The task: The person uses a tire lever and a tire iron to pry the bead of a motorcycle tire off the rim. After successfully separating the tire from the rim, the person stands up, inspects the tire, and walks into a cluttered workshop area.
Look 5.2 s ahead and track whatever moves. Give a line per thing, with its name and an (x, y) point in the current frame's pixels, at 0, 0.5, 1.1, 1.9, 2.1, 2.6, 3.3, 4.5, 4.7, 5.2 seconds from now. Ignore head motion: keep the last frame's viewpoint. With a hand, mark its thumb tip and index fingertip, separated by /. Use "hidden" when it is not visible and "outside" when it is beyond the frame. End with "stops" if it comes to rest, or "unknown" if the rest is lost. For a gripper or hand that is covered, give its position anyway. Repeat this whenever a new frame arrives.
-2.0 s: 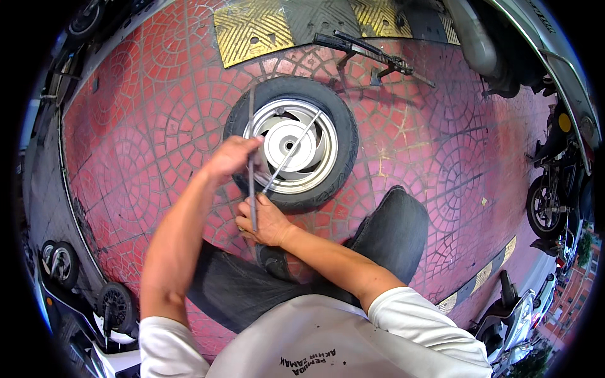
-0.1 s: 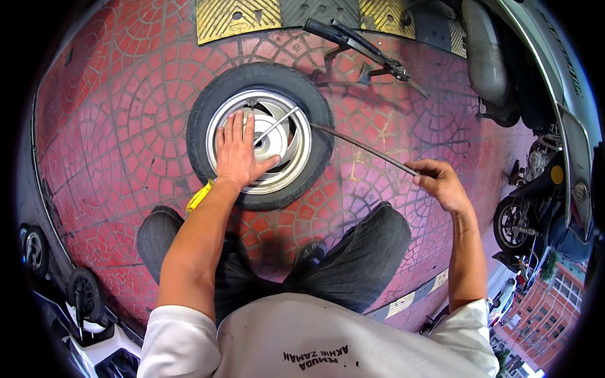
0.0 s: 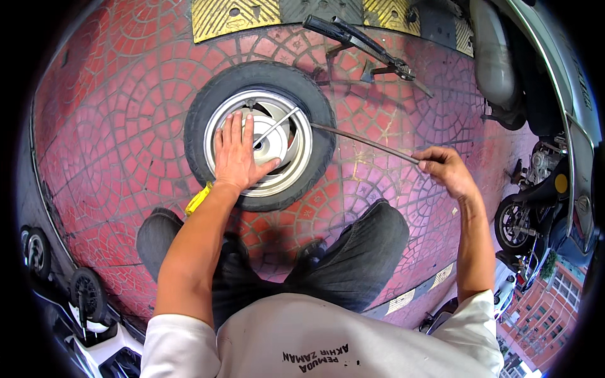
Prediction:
yellow-handled tire lever: (259, 140) (262, 142) (259, 142) (249, 146) (255, 143) (113, 117) (197, 132) (291, 23) (285, 6) (225, 26)
dark steel tire iron: (369, 143) (371, 131) (319, 138) (238, 143) (242, 143) (246, 151) (257, 148) (247, 152) stops
left hand: (274, 159)/(248, 114) (276, 162)/(251, 117) (276, 159)/(249, 115) (262, 150)/(240, 115) (229, 166)/(220, 144) (111, 151)/(107, 163) (215, 148)/(212, 139) (222, 121)/(187, 125) stops
right hand: (423, 167)/(416, 160) (419, 136)/(417, 133) (255, 217)/(282, 212) (155, 174)/(160, 162) (169, 175)/(177, 152) (181, 193)/(191, 178) (228, 161)/(230, 155) outside outside outside

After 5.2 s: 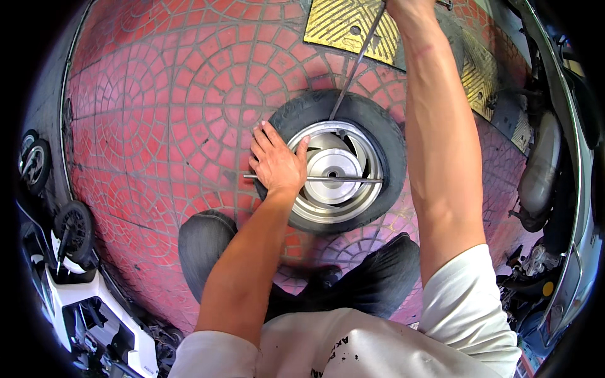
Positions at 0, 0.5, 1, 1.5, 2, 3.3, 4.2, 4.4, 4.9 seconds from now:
yellow-handled tire lever: (362, 52) (334, 59) (378, 195) (353, 217) (420, 240) (415, 228) (306, 151) (289, 149) (352, 74)
dark steel tire iron: (314, 178) (317, 178) (315, 177) (317, 183) (337, 201) (364, 200) (363, 195) (344, 188) (352, 203)
left hand: (305, 138)/(262, 123) (308, 142)/(266, 123) (307, 140)/(267, 122) (305, 135)/(264, 118) (303, 132)/(262, 115) (303, 131)/(259, 114) (314, 131)/(276, 119) (304, 130)/(275, 124) (300, 131)/(258, 113)
right hand: outside outside (265, 180)/(313, 160) (346, 287)/(362, 285) (450, 296)/(455, 277) (452, 260)/(451, 254) (242, 118)/(251, 102) (227, 124)/(236, 113) (412, 96)/(395, 86)

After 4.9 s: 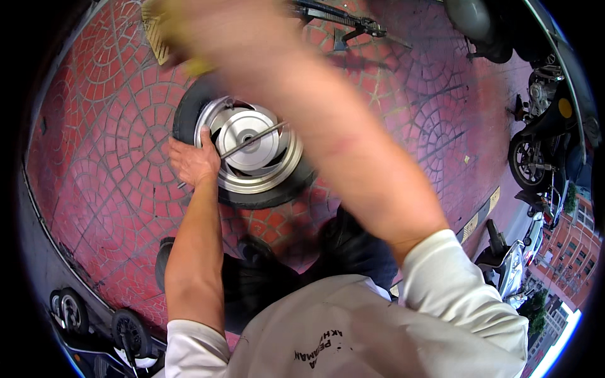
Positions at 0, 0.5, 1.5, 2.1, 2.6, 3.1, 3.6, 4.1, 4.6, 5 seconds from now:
motorcycle wheel with black tire: (247, 139) (280, 140) (300, 146) (292, 146) (292, 146) (305, 150) (300, 154) stops
yellow-handled tire lever: (189, 57) (430, 160) (425, 165) (421, 135) (395, 133) (278, 133) (245, 137) (255, 139) (276, 177) (244, 218)
dark steel tire iron: (234, 150) (325, 152) (378, 190) (378, 190) (378, 190) (348, 200) (331, 206) (341, 203) (366, 179) (351, 143)
left hand: (206, 127)/(168, 139) (211, 147)/(173, 165) (240, 164)/(214, 175) (244, 164)/(212, 174) (238, 168)/(212, 170) (216, 177)/(228, 172) (157, 140)/(168, 141) (248, 168)/(245, 160) (285, 200)/(278, 209) (243, 251)/(233, 250)
right hand: (131, 53)/(154, 48) (513, 178)/(494, 166) (499, 201)/(481, 189) (493, 167)/(476, 161) (470, 176)/(456, 152) (242, 178)/(233, 162) (358, 229)/(363, 226) (368, 232)/(372, 230) (372, 195)/(373, 197) (368, 159)/(373, 165)

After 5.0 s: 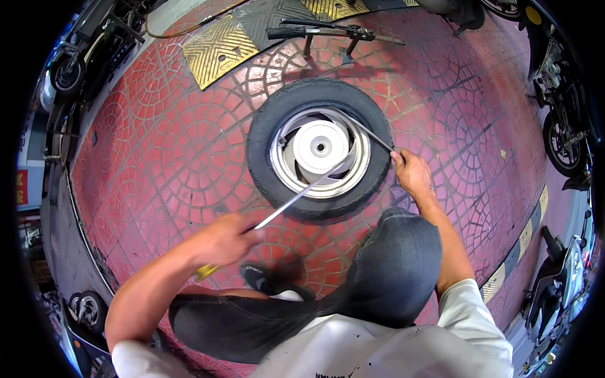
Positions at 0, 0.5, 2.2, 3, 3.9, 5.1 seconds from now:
motorcycle wheel with black tire: (320, 149) (320, 149) (322, 148) (323, 148) (330, 134) (336, 122)
yellow-handled tire lever: (272, 216) (213, 132) (254, 43) stops
dark steel tire iron: (369, 132) (381, 182) (412, 203) hidden (293, 68) (429, 113)
left hand: (261, 233)/(253, 238) (216, 144)/(214, 144) (277, 128)/(257, 96) (282, 126)/(261, 100) (285, 135)/(260, 118) (282, 107)/(261, 111)
right hand: (394, 153)/(402, 161) (403, 205)/(406, 212) (448, 230)/(441, 224) (317, 108)/(332, 108) (268, 76)/(291, 82) (483, 112)/(475, 118)

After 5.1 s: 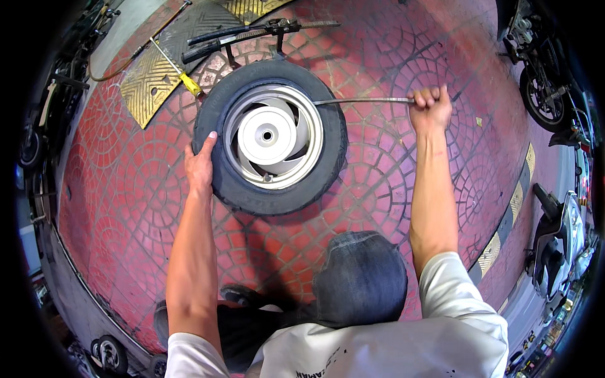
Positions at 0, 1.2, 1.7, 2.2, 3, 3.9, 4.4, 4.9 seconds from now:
motorcycle wheel with black tire: (269, 137) (275, 135) (275, 136) (277, 139) (280, 156) (208, 192) (127, 209) (124, 220)
dark steel tire iron: (378, 99) (353, 106) (392, 144) (308, 146) (171, 40) (179, 80) (182, 94) (166, 108)
left hand: (213, 133)/(199, 138) (212, 134)/(209, 137) (207, 135)/(210, 137) (202, 139)/(203, 141) (271, 174)/(263, 156) (177, 204)/(182, 165) (82, 195)/(87, 188) (96, 217)/(88, 196)
right hand: (445, 86)/(436, 95) (392, 56)/(373, 79) (455, 136)/(441, 140) (216, 143)/(232, 138) (127, 70)/(178, 77) unknown

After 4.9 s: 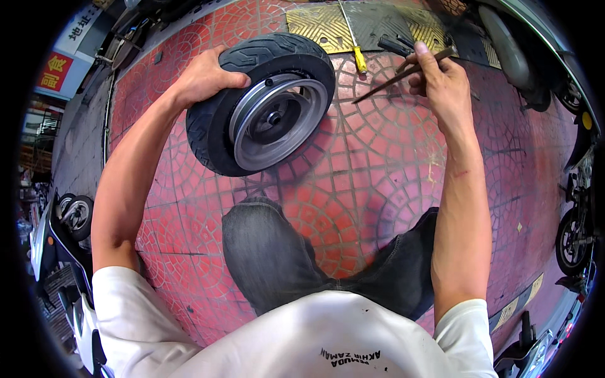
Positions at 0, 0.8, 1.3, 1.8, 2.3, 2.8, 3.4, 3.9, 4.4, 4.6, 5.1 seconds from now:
motorcycle wheel with black tire: (262, 107) (219, 108) (224, 100) (227, 99) (236, 101) (240, 109) (244, 112) (266, 93) (254, 86) (248, 87) (275, 67)
dark steel tire iron: (405, 74) (373, 74) (297, 67) (284, 86) (338, 65) (266, 29) (243, 33) (233, 22) (223, 12) (219, 8) outside
left hand: (243, 81)/(235, 61) (198, 59)/(190, 64) (221, 49)/(213, 53) (240, 45)/(226, 45) (271, 23)/(241, 38) (256, 58)/(242, 37) (246, 55)/(204, 53) (275, 63)/(252, 43) (257, 65)/(233, 51) (253, 71)/(228, 55) outside
right hand: (418, 44)/(410, 63) (381, 78)/(363, 71) (354, 79)/(329, 68) (333, 105)/(320, 101) (384, 29)/(377, 31) outside outside unknown

